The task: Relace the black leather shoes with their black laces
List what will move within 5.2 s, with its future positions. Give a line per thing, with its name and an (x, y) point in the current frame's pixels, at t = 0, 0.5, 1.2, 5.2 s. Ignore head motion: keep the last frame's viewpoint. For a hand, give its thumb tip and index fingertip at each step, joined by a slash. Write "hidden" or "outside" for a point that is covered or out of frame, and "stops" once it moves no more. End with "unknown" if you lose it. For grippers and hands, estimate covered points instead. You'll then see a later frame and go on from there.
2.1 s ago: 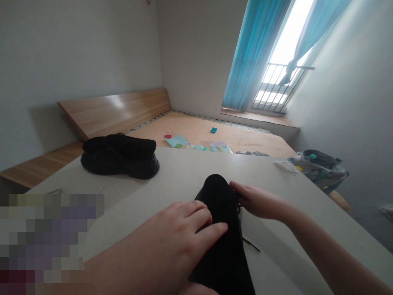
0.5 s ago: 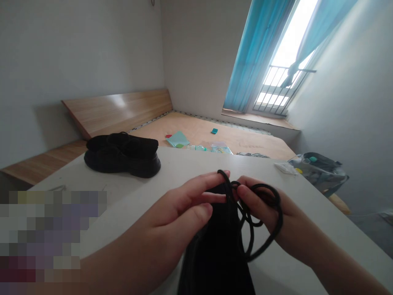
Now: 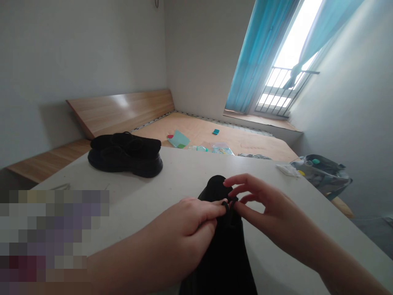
black leather shoe: (215, 258) (222, 258) (218, 260) (221, 229)
black shoelace: (229, 213) (223, 215) (221, 215) hidden
black insole: (226, 239) (231, 237) (228, 240) (237, 200)
left hand: (215, 218)/(237, 222) (231, 257)/(218, 257) (212, 219)/(218, 205) (150, 172)/(147, 166)
right hand: (235, 202)/(227, 186) (234, 207)/(212, 209) (241, 204)/(224, 204) (244, 242)/(255, 224)

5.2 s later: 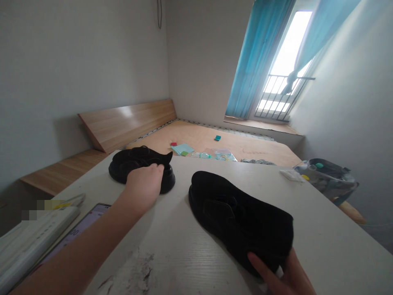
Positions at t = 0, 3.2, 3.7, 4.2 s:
black leather shoe: (233, 234) (144, 163) stops
black leather shoe: (138, 170) hidden hidden (202, 240)
black shoelace: hidden (235, 194) (245, 226) (245, 226)
black insole: (246, 206) (138, 145) stops
black insole: (144, 157) (217, 232) (223, 226) (216, 204)
right hand: (254, 247)/(263, 230) (226, 190)/(232, 196) (208, 198)/(223, 204) (204, 190)/(210, 190)

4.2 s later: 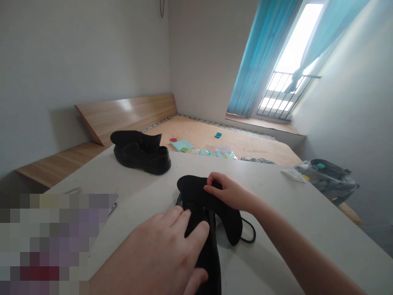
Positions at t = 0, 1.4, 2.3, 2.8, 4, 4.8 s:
black leather shoe: (201, 242) (210, 243) (213, 249) (213, 254) (199, 238) (203, 231)
black insole: (216, 203) (238, 194) (243, 236) (265, 244) (204, 227) hidden
left hand: (196, 266)/(204, 232) (204, 294)/(205, 207) (195, 261)/(203, 210) (194, 262)/(202, 208) (194, 258)/(199, 208) (193, 268)/(200, 210)
right hand: (205, 188)/(210, 189) (236, 196)/(229, 182) (273, 267)/(278, 268) (291, 268)/(299, 267) (208, 252)/(201, 243) unknown

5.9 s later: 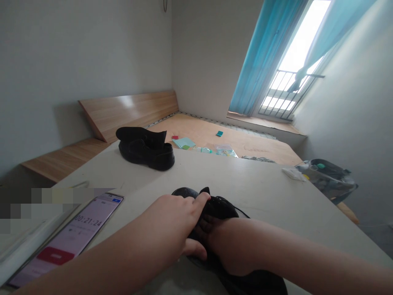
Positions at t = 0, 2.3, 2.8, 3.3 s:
black leather shoe: (216, 246) (216, 236) stops

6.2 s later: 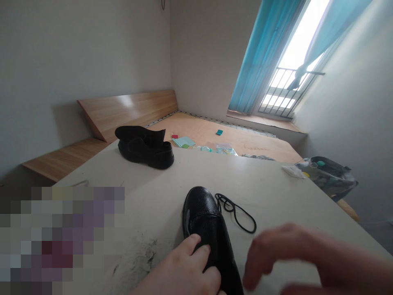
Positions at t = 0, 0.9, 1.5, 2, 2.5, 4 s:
black shoelace: (235, 211) (213, 185) (207, 153) (216, 164) (219, 181) (223, 215)
left hand: (216, 292)/outside (205, 178)/(196, 193) (160, 149)/(160, 158) unknown

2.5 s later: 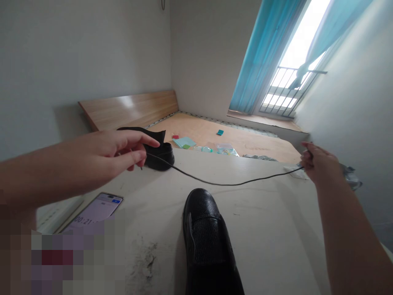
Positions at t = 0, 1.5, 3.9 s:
black shoelace: (221, 184) (223, 220) (192, 210)
left hand: (147, 154)/(153, 146) (220, 223)/(221, 227) unknown

